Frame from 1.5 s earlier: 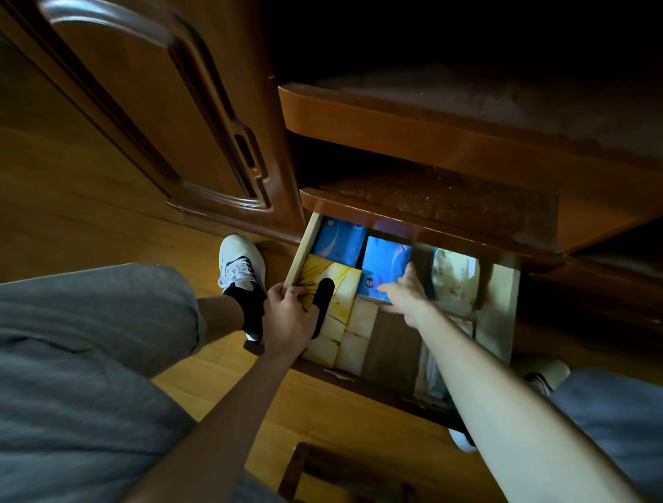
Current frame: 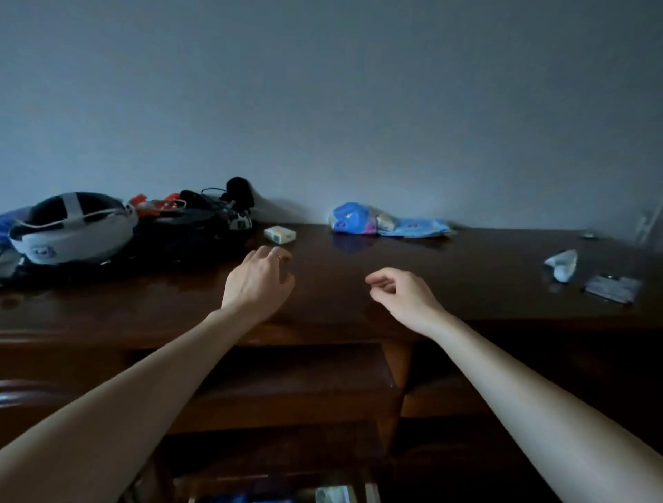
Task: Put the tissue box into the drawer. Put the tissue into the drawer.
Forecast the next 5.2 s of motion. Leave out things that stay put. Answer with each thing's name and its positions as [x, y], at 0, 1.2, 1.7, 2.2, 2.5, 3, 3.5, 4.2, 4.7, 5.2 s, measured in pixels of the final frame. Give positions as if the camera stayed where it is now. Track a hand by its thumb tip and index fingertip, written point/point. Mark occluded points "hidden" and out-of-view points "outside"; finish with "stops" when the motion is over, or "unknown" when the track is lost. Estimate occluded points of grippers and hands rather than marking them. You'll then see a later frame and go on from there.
light blue wet wipes pack: [416, 227] [417, 221] [392, 236] [345, 258] [339, 312] outside outside outside stops
small yellowish pocket tissue pack: [280, 234] [297, 238] [304, 255] [291, 258] [277, 285] outside outside outside outside outside
small white pocket tissue pack with red print: [384, 221] [384, 221] [364, 226] [347, 242] [334, 254] [309, 278] hidden hidden hidden hidden
left hand: [288, 274]/[289, 257] [303, 237]/[296, 233] [313, 254]/[305, 242] [318, 255]/[311, 256] [309, 275]/[299, 293] [249, 493]/outside outside outside outside outside
right hand: [371, 292]/[364, 285] [394, 235]/[394, 235] [371, 248]/[371, 230] [358, 254]/[350, 228] [329, 316]/[353, 302] outside outside outside outside outside

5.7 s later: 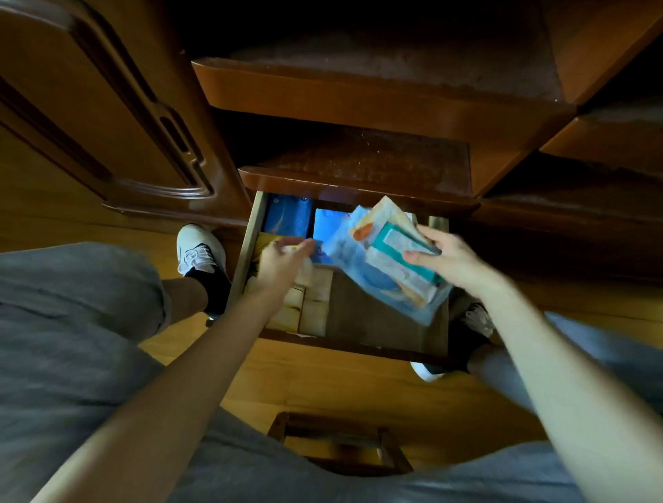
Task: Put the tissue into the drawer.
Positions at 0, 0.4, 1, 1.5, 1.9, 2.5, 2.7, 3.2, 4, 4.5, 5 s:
light blue wet wipes pack: [375, 278] [389, 330] [376, 327] [365, 291] stops
small yellowish pocket tissue pack: [298, 264] [298, 269] [302, 271] [304, 271] [304, 274] [300, 273] [302, 272] [307, 275] [291, 271] [303, 273] [298, 274]
bright blue rectangular tissue pack: [328, 232] [328, 232] [328, 232] [328, 232] [328, 232] [328, 232] [328, 232] [328, 232] [326, 234] [359, 244] [358, 250]
pale yellow soft tissue pack: [398, 237] [398, 237] [398, 237] [398, 237] [398, 237] [398, 233] [388, 239] [385, 250] [411, 252] stops
small teal and white packet: [406, 256] [383, 305] [390, 303] [380, 326] stops
flat beige wipes pack with orange mark: [377, 228] [352, 295] [354, 296] [344, 317] stops
left hand: [313, 237]/[309, 240] [315, 249]/[310, 249] [316, 251]/[313, 251] [318, 254]/[314, 253] [316, 257]/[313, 255] [311, 256]/[310, 256] [315, 254]/[313, 254] [320, 257]/[315, 256] [303, 255]/[302, 255] [312, 256]/[313, 254] [306, 258]/[306, 256]
right hand: [398, 258]/[410, 227] [377, 303]/[369, 286] [384, 301]/[387, 292] [375, 319]/[370, 290] [371, 310]/[389, 302] [384, 264]/[387, 246] [378, 268]/[374, 254] [375, 280]/[375, 268] [329, 269]/[331, 205] [365, 279]/[364, 214] [350, 283]/[364, 217]

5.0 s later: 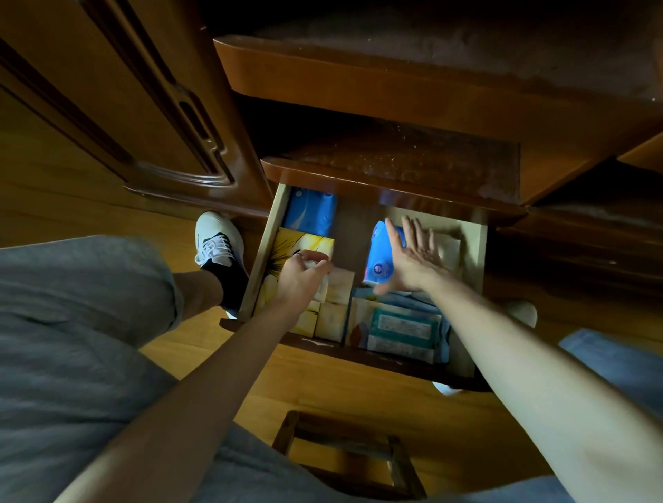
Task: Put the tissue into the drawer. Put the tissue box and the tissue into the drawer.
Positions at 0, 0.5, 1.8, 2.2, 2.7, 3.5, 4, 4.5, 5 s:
small yellowish pocket tissue pack: [318, 278] [292, 257] hidden hidden hidden hidden hidden hidden hidden
bright blue rectangular tissue pack: [383, 254] [397, 257] stops
left hand: [328, 261]/[327, 259] [306, 251]/[299, 243] [305, 267]/[304, 255] [317, 295]/[319, 268] [337, 304]/[329, 273] unknown
right hand: [372, 289]/[392, 218] [330, 224]/[348, 198] [345, 315]/[337, 301] [346, 316]/[344, 297] [418, 327]/[413, 321] outside outside outside unknown

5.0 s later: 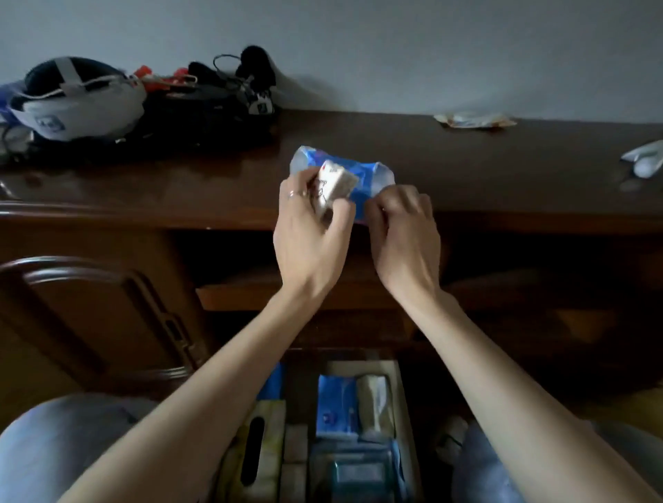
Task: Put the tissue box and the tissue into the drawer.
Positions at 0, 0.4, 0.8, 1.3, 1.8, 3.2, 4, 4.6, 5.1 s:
small white pocket tissue pack with red print: [334, 185] [304, 384] [304, 412] [298, 419] [277, 411] [266, 408] [272, 409] [327, 439] [317, 435]
crumpled blue and pink tissue bag: [357, 181] [337, 418] [362, 394] [359, 383] [318, 374] [296, 381] [297, 383] stops
left hand: [337, 197]/[322, 171] [303, 390]/[302, 379] [306, 411]/[310, 412] [301, 417]/[301, 413] [279, 408]/[275, 403] [267, 409]/[263, 403] [274, 412]/[270, 406] [338, 454]/[330, 417] [275, 455]/[269, 433]
right hand: [374, 200]/[377, 206] [356, 395]/[359, 395] [372, 397]/[379, 407] [352, 403]/[358, 404] [310, 398]/[320, 398] [303, 398]/[307, 376] [315, 407]/[311, 381] [332, 434]/[329, 427] [321, 423]/[323, 415]

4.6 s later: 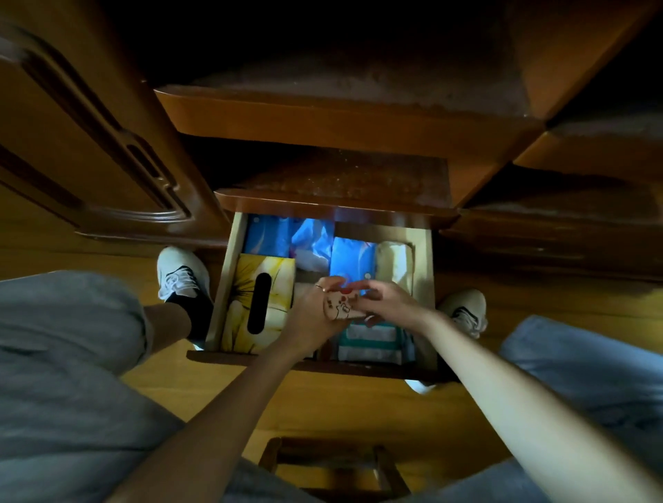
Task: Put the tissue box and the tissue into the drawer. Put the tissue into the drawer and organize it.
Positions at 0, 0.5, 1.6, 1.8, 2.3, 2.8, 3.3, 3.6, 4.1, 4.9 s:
small white pocket tissue pack with red print: [343, 305] [332, 299] [309, 304] stops
cream and lavender wipes pack: hidden hidden outside outside outside outside outside outside outside [337, 302]
left hand: [354, 319]/[347, 282] [284, 310]/[277, 289] [319, 203]/[327, 174] outside outside outside outside outside outside [303, 299]/[300, 279]
right hand: [348, 299]/[345, 291] [336, 286]/[339, 279] [377, 222]/[359, 218] [573, 45]/[544, 38] outside outside outside outside outside [359, 314]/[357, 283]

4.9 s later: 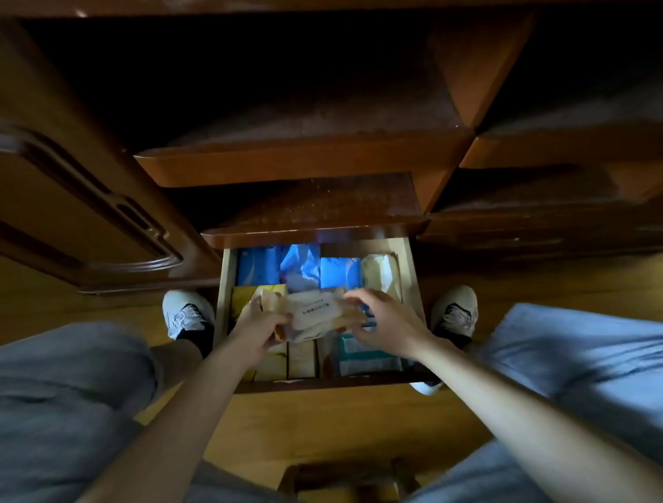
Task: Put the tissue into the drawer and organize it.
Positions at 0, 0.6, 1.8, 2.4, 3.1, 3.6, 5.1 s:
wooden drawer: [319, 314] [319, 314] [319, 314] [319, 314] [319, 314] [319, 314] [315, 287]
small teal and white packet: [366, 355] [380, 330] [353, 354] [351, 352] [352, 354] [352, 326] [353, 293]
cream and lavender wipes pack: [313, 313] [322, 303] [327, 352] stops
left hand: [294, 319]/[290, 301] [300, 307]/[288, 297] [305, 326]/[310, 318] [302, 392]/[308, 368] [318, 395]/[311, 368] [318, 390]/[307, 371] [304, 328]/[301, 302]
right hand: [348, 326]/[343, 297] [381, 323]/[381, 321] [360, 345]/[346, 326] [357, 396]/[358, 372] [362, 355]/[357, 330] [358, 327]/[362, 322] [364, 324]/[363, 298]

